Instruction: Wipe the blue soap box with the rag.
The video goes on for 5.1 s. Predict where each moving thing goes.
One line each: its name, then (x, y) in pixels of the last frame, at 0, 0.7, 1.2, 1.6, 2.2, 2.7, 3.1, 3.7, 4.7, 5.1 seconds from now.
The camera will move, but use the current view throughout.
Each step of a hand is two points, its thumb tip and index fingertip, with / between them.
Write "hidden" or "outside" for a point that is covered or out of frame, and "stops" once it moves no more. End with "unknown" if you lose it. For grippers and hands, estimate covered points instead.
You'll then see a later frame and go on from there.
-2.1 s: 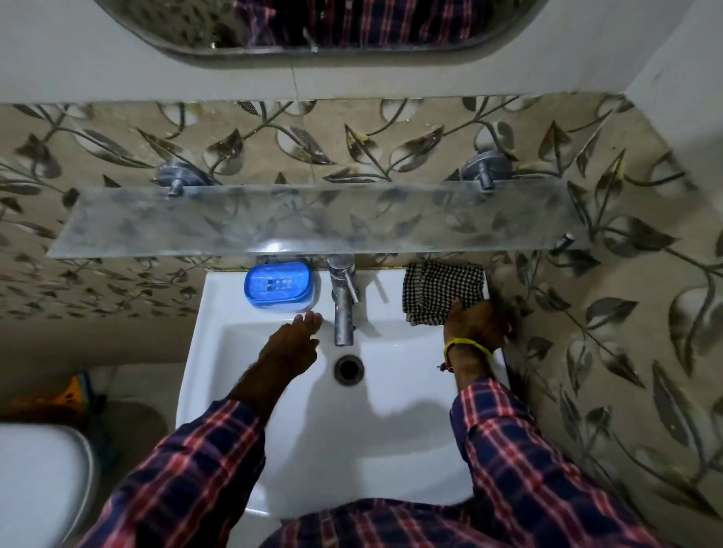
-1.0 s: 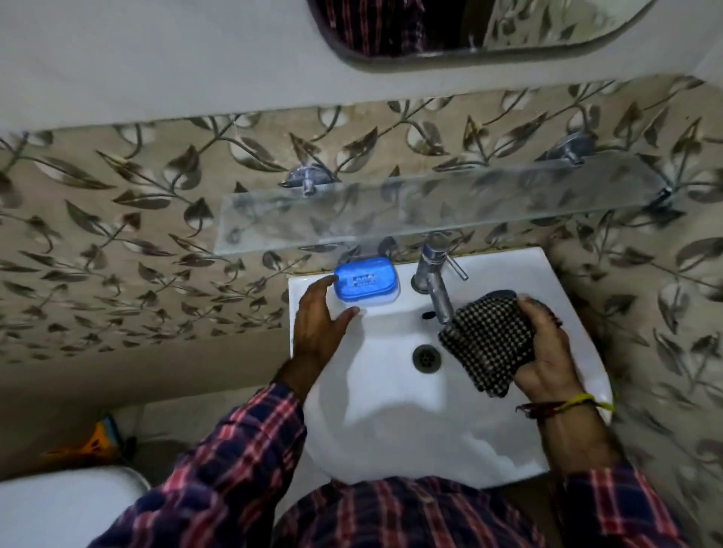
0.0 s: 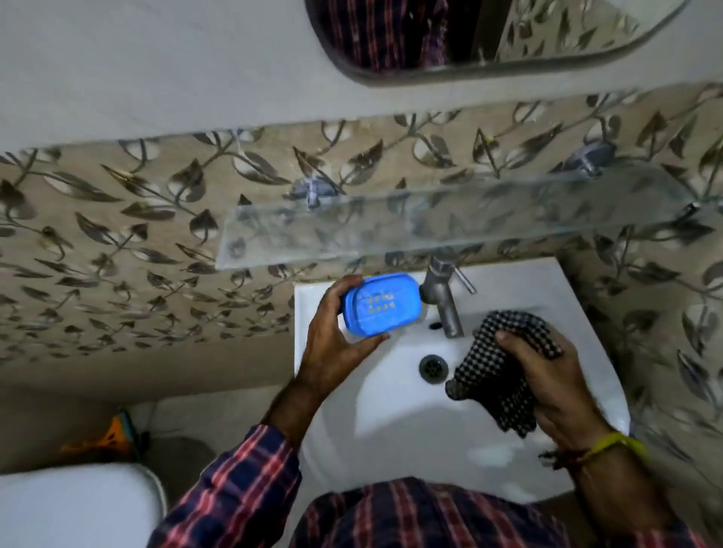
blue soap box: (382, 304) (461, 366) (432, 380) (403, 400) (430, 383) (459, 377) (448, 350) (453, 361) (461, 368) (449, 357)
black and white checkered rag: (500, 367) (551, 359) (553, 393) (470, 429) (485, 422) (528, 408) (512, 434) (508, 457) (521, 402) (523, 410)
left hand: (385, 334)/(358, 283) (471, 348)/(438, 320) (403, 340)/(439, 319) (370, 358)/(409, 338) (428, 358)/(450, 331) (461, 330)/(483, 306) (433, 312)/(462, 292) (440, 319)/(462, 304) (500, 390)/(447, 307) (462, 353)/(442, 297)
right hand: (500, 334)/(497, 322) (540, 332)/(534, 322) (527, 357)/(526, 351) (439, 384)/(448, 371) (465, 370)/(461, 358) (503, 362)/(503, 339) (473, 399)/(484, 378) (467, 432)/(478, 407) (485, 371)/(482, 346) (484, 377)/(500, 346)

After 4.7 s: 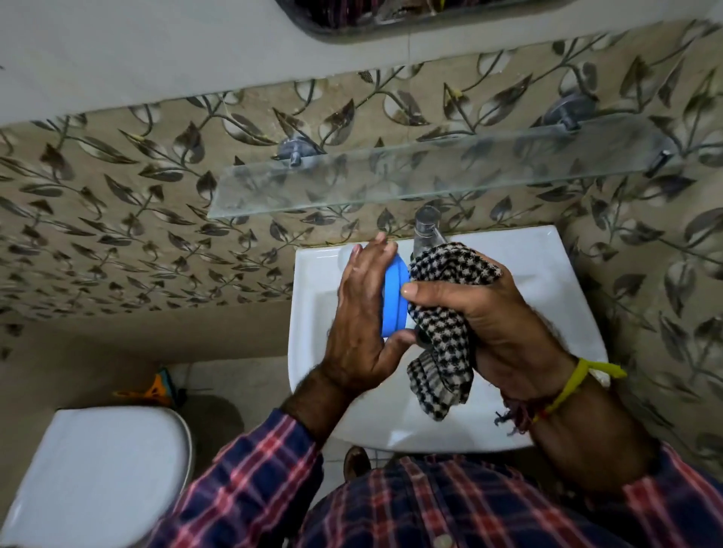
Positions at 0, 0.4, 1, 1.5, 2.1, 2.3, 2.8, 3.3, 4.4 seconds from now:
blue soap box: (395, 296) (390, 288) (391, 282) (388, 282) (402, 297) (397, 303) (407, 303) (386, 309) (388, 317)
black and white checkered rag: (445, 325) (443, 329) (430, 331) (426, 334) (456, 326) (448, 321) (453, 331) (424, 338) (490, 327)
left hand: (412, 305)/(387, 242) (383, 274)/(389, 237) (366, 240)/(418, 240) (344, 217)/(417, 243) (429, 357)/(394, 259) (419, 318)/(399, 249) (415, 317)/(406, 253) (385, 275)/(394, 252) (336, 264)/(403, 264)
right hand: (403, 290)/(412, 275) (401, 295)/(420, 270) (391, 312)/(414, 281) (390, 325)/(408, 292) (413, 302)/(425, 284) (406, 287)/(409, 275) (412, 292)/(423, 278) (386, 302)/(410, 277) (477, 281)/(453, 274)

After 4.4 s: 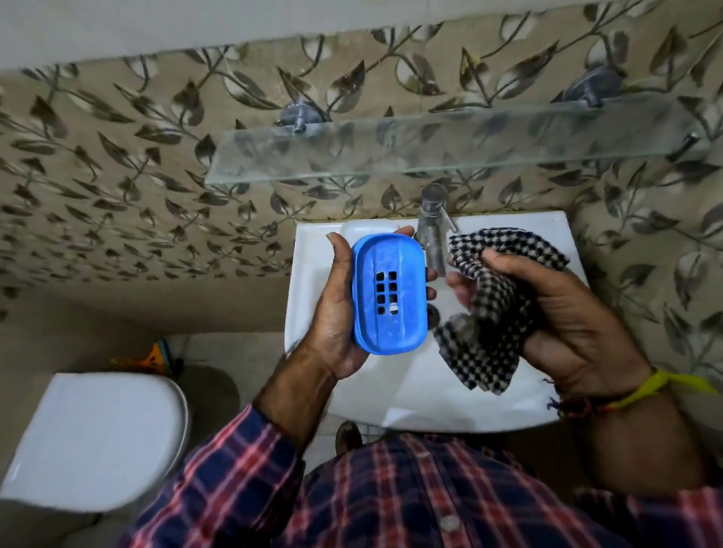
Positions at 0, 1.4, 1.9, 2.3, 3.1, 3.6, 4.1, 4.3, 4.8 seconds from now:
blue soap box: (390, 294) (389, 319) (398, 325) (389, 312) (385, 312) (379, 307) (379, 299) (375, 297) (372, 289)
black and white checkered rag: (495, 307) (393, 316) (408, 311) (391, 319) (387, 342) (384, 357) (394, 361) (403, 361) (399, 355)
left hand: (339, 236)/(408, 240) (345, 256)/(413, 263) (363, 263)/(424, 272) (354, 259)/(414, 263) (347, 262)/(411, 265) (338, 257)/(405, 261) (336, 249)/(407, 260) (332, 244)/(402, 252) (326, 235)/(400, 244)
right hand: (486, 259)/(460, 252) (395, 334)/(384, 269) (405, 300)/(387, 259) (382, 313)/(366, 275) (384, 347)/(362, 302) (387, 367)/(354, 322) (389, 363)/(361, 340) (401, 361)/(374, 344) (404, 369)/(381, 337)

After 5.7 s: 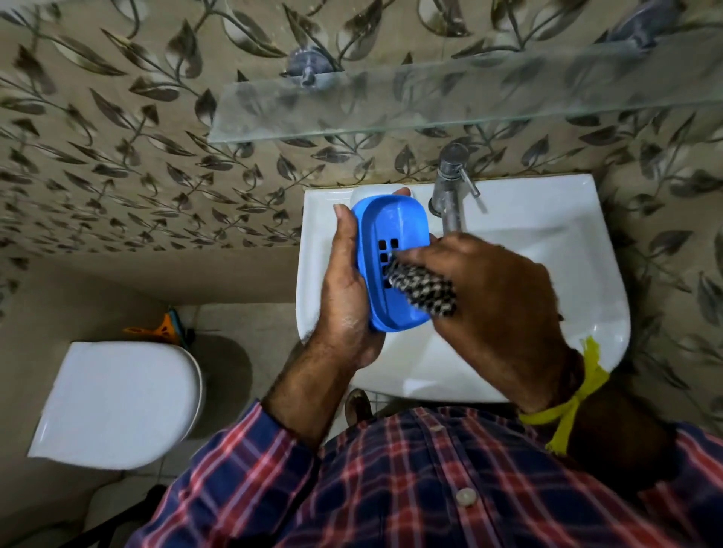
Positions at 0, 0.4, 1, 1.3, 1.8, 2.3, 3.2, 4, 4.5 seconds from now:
blue soap box: (392, 262) (407, 275) (397, 274) (397, 271) (396, 265) (384, 250) (411, 245) (425, 213) (404, 219)
black and white checkered rag: (423, 287) (422, 258) (406, 262) (417, 254) (424, 253) (427, 271) (450, 306) (433, 301) (467, 266)
left hand: (342, 208)/(410, 206) (361, 215)/(420, 216) (353, 220)/(417, 216) (348, 220)/(415, 211) (351, 215)/(410, 205) (337, 200)/(415, 207) (386, 184)/(434, 188) (405, 166)/(449, 166) (386, 157)/(428, 147)
right hand: (414, 286)/(399, 248) (425, 257)/(416, 219) (413, 258)/(395, 209) (422, 264)/(411, 211) (427, 260)/(417, 219) (425, 272)/(403, 234) (447, 307)/(405, 292) (420, 271)/(411, 265) (478, 250)/(444, 244)

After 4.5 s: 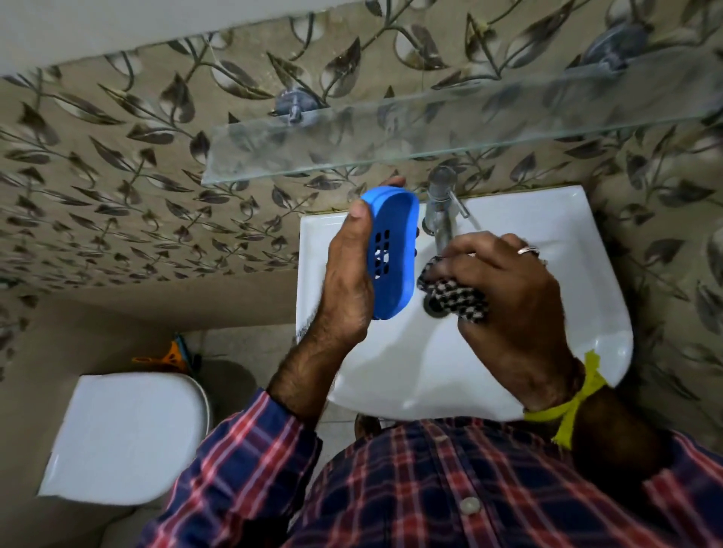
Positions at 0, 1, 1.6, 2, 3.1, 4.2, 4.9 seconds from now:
blue soap box: (389, 253) (390, 245) (368, 323) (362, 319) (350, 326) (347, 302) (371, 302)
black and white checkered rag: (454, 295) (524, 265) (397, 327) (401, 312) (397, 303) (394, 301) (407, 290)
left hand: (365, 198)/(408, 182) (431, 243)/(402, 202) (379, 322)/(380, 325) (369, 317)/(370, 303) (353, 296)/(350, 287) (349, 286)/(341, 273) (372, 300)/(362, 289)
right hand: (463, 279)/(431, 274) (518, 265)/(490, 243) (400, 302)/(382, 274) (408, 292)/(375, 264) (383, 299)/(374, 250) (404, 287)/(372, 251) (411, 261)/(388, 244)

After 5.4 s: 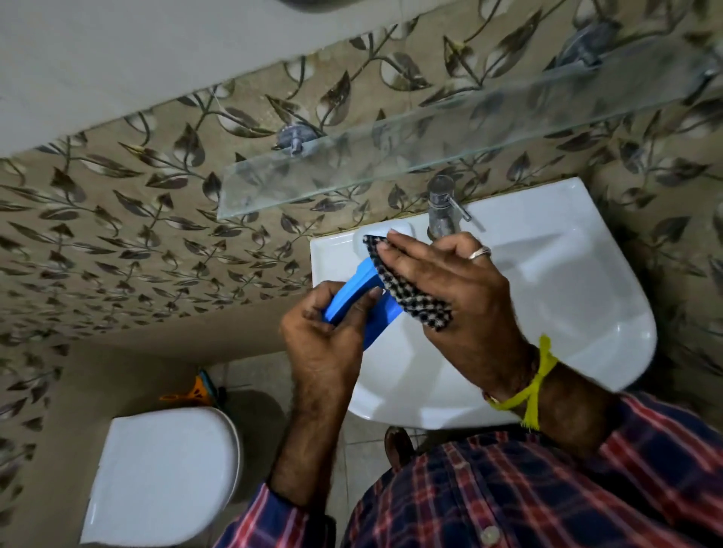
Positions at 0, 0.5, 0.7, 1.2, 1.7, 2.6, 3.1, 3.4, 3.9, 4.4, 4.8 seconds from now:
blue soap box: (366, 301) (387, 322) (375, 307) (353, 283) (352, 276) (370, 289) (364, 283) (375, 283) (369, 280) (388, 318) (379, 303)
black and white checkered rag: (411, 294) (420, 289) (416, 289) (424, 298) (427, 321) (417, 305) (457, 296) (447, 298) (417, 334) (394, 305) (386, 323)
left hand: (373, 289)/(369, 297) (391, 289)/(385, 288) (374, 278)/(369, 269) (338, 257)/(325, 254) (335, 255)/(322, 253) (355, 270)/(346, 255) (343, 263)/(329, 242) (358, 261)/(337, 238) (309, 258)/(377, 252) (341, 273)/(381, 251) (328, 265)/(374, 243)
right hand: (411, 270)/(387, 238) (413, 275)/(392, 243) (406, 276)/(394, 235) (408, 296)/(391, 251) (406, 289)/(407, 276) (434, 306)/(411, 284) (431, 265)/(427, 253) (417, 278)/(418, 254) (397, 334)/(377, 308) (402, 304)/(368, 271) (388, 318)/(355, 287)

